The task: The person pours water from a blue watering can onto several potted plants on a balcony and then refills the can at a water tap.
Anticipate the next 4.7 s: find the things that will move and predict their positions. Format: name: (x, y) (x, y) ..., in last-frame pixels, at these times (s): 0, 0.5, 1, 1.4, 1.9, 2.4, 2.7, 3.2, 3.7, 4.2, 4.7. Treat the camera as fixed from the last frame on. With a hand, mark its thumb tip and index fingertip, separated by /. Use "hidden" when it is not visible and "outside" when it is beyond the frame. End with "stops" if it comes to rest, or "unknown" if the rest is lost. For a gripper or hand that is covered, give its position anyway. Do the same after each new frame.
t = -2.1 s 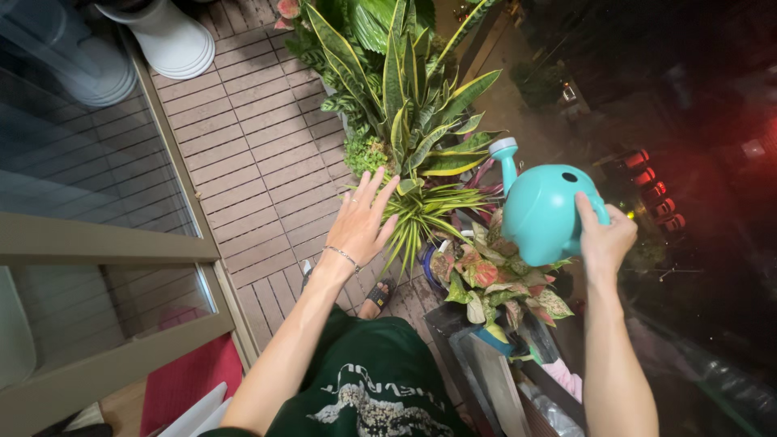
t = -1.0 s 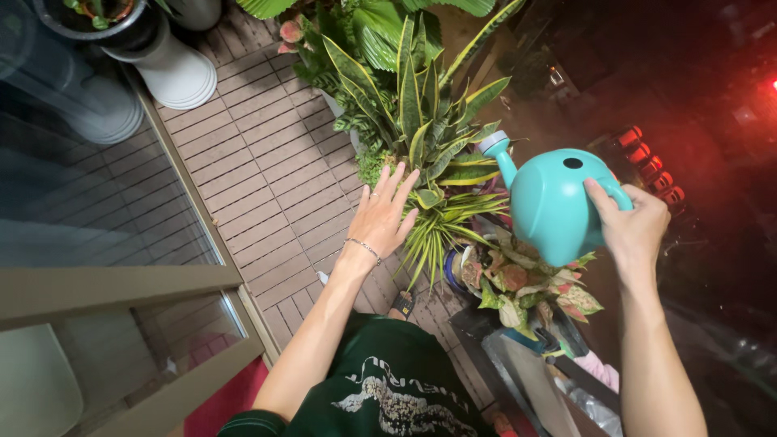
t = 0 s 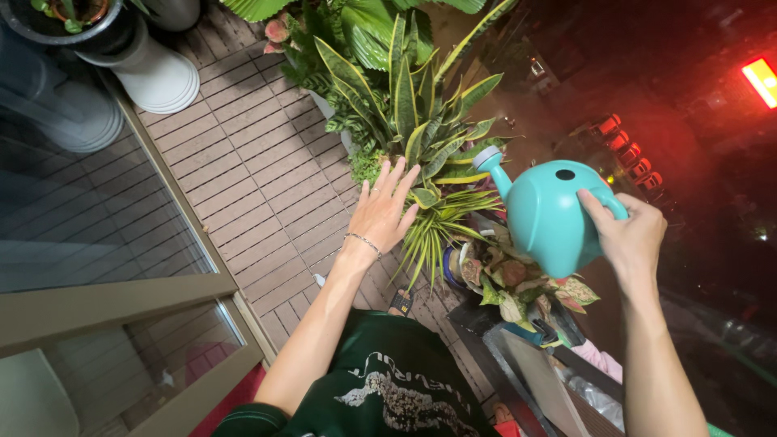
turquoise watering can: (556, 215) (542, 186) (538, 167) (543, 177) (550, 204) (548, 189) (545, 163) (527, 105) (527, 71) (560, 109) (560, 131)
left hand: (416, 208)/(415, 166) (400, 203)/(396, 163) (396, 197)/(393, 154) (392, 195)/(388, 152) (375, 194)/(377, 151) (350, 191)/(350, 149) (347, 182)/(347, 138) (354, 153)/(349, 108) (358, 136)/(352, 92) (381, 133)/(380, 90) (388, 131)/(387, 89)
right hand: (584, 195)/(599, 209) (567, 161)/(583, 175) (560, 139)/(577, 148) (567, 150)/(585, 160) (576, 178)/(595, 198) (575, 166)/(592, 185) (572, 137)/(589, 158) (553, 77)/(570, 92) (550, 41)/(568, 58) (583, 77)/(603, 90) (584, 103)/(604, 114)

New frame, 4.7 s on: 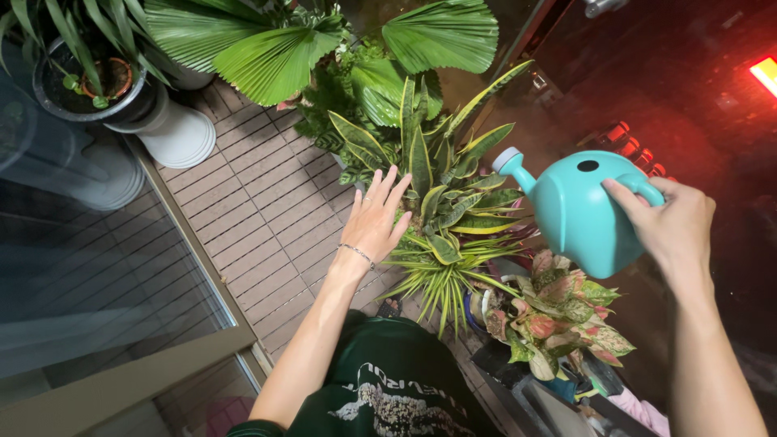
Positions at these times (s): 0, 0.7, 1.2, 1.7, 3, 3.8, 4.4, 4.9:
turquoise watering can: (588, 210) (526, 186) (531, 207) (530, 212) (554, 229) (496, 166) (464, 109) (458, 84)
left hand: (410, 216)/(406, 176) (371, 198)/(370, 156) (359, 187)/(363, 145) (356, 186)/(361, 144) (367, 185)/(372, 142) (312, 165)/(315, 122) (280, 142)/(279, 98) (288, 134)/(284, 89)
right hand: (612, 186)/(633, 193) (550, 162)/(572, 172) (548, 185)/(572, 201) (544, 189)/(570, 204) (570, 203)/(594, 226) (524, 142)/(553, 173) (481, 78)/(508, 95) (466, 48)/(493, 61)

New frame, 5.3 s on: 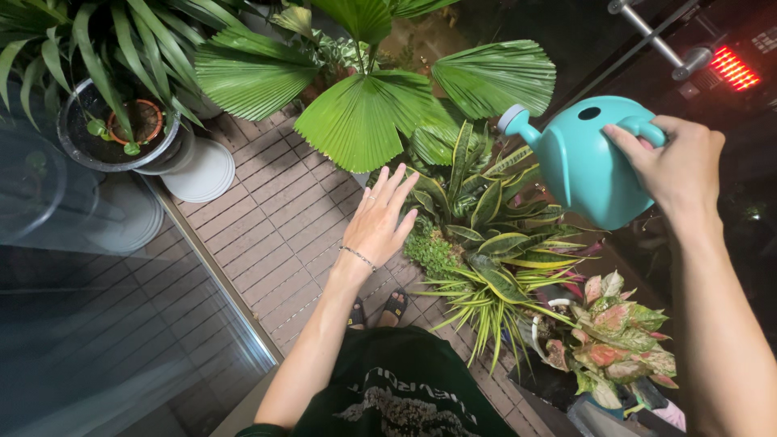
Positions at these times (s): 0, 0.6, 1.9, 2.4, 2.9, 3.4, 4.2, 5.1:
turquoise watering can: (596, 160) (609, 159) (637, 205) (660, 221) (662, 221) (649, 214) (621, 150) (534, 70)
left hand: (416, 215)/(414, 174) (421, 212)/(419, 171) (432, 219)/(434, 178) (441, 220)/(446, 178) (444, 216)/(449, 176) (445, 206)/(450, 166) (433, 175)/(439, 141) (326, 89)/(320, 48)
right hand: (613, 133)/(633, 139) (629, 133)/(649, 139) (668, 186)/(693, 205) (693, 203)/(713, 226) (695, 202)/(718, 229) (707, 206)/(713, 232) (684, 146)/(683, 156) (584, 53)/(585, 68)

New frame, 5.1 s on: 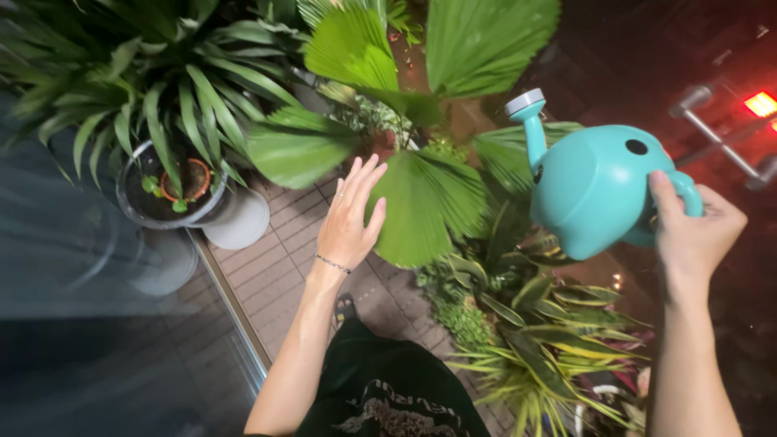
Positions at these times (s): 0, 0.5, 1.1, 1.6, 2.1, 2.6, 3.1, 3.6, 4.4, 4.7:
turquoise watering can: (599, 188) (512, 123) (497, 82) (474, 52) (437, 46) (431, 38) (427, 28) (425, 27) (417, 22) (415, 18)
left hand: (384, 203)/(382, 167) (293, 153)/(287, 114) (276, 137)/(263, 92) (296, 95)/(286, 50) (279, 79)/(271, 32) stops
right hand: (657, 181)/(657, 193) (566, 113)/(571, 125) (533, 56)/(547, 75) (486, 27)/(511, 36) (433, 29)/(466, 26) (421, 30)/(455, 26) (417, 31)/(451, 22) (413, 37)/(449, 27) (405, 39)/(435, 24) (404, 34)/(429, 18)

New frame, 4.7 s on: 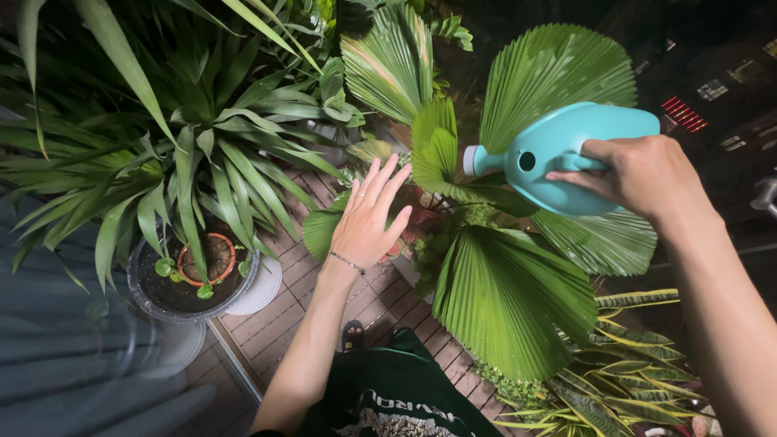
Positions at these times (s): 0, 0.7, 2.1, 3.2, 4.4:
turquoise watering can: (572, 159) (586, 161) (674, 221) (676, 218) (621, 173)
left hand: (409, 211)/(407, 166) (414, 211)/(413, 166) (451, 220)/(458, 176) (447, 220)/(454, 177) (418, 211)/(420, 170)
right hand: (561, 175)/(587, 159) (576, 177)/(610, 168) (657, 229)/(693, 228) (656, 224)/(703, 234) (600, 185)/(649, 189)

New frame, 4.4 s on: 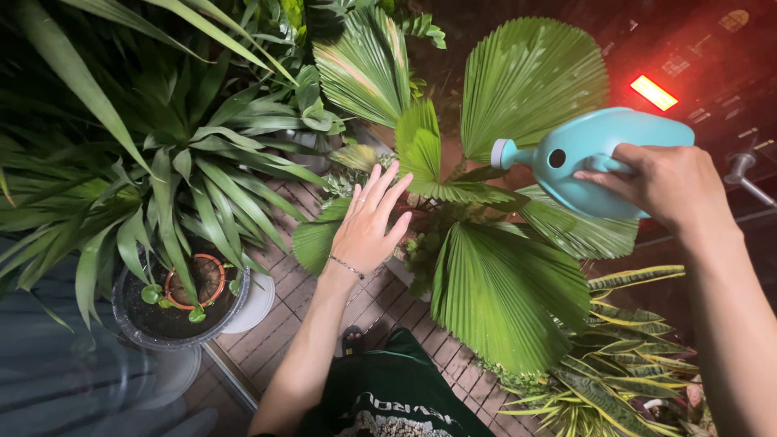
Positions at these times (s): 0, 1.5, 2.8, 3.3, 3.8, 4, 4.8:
turquoise watering can: (603, 163) (548, 141) (533, 130) (532, 127) (513, 120) (505, 115) (500, 103)
left hand: (408, 217)/(407, 175) (377, 215)/(370, 169) stops
right hand: (584, 176)/(632, 176) (535, 157)/(569, 147) (521, 148)/(561, 138) (518, 148)/(557, 139) (498, 151)/(524, 130) (491, 149)/(508, 126) (483, 154)/(492, 131)

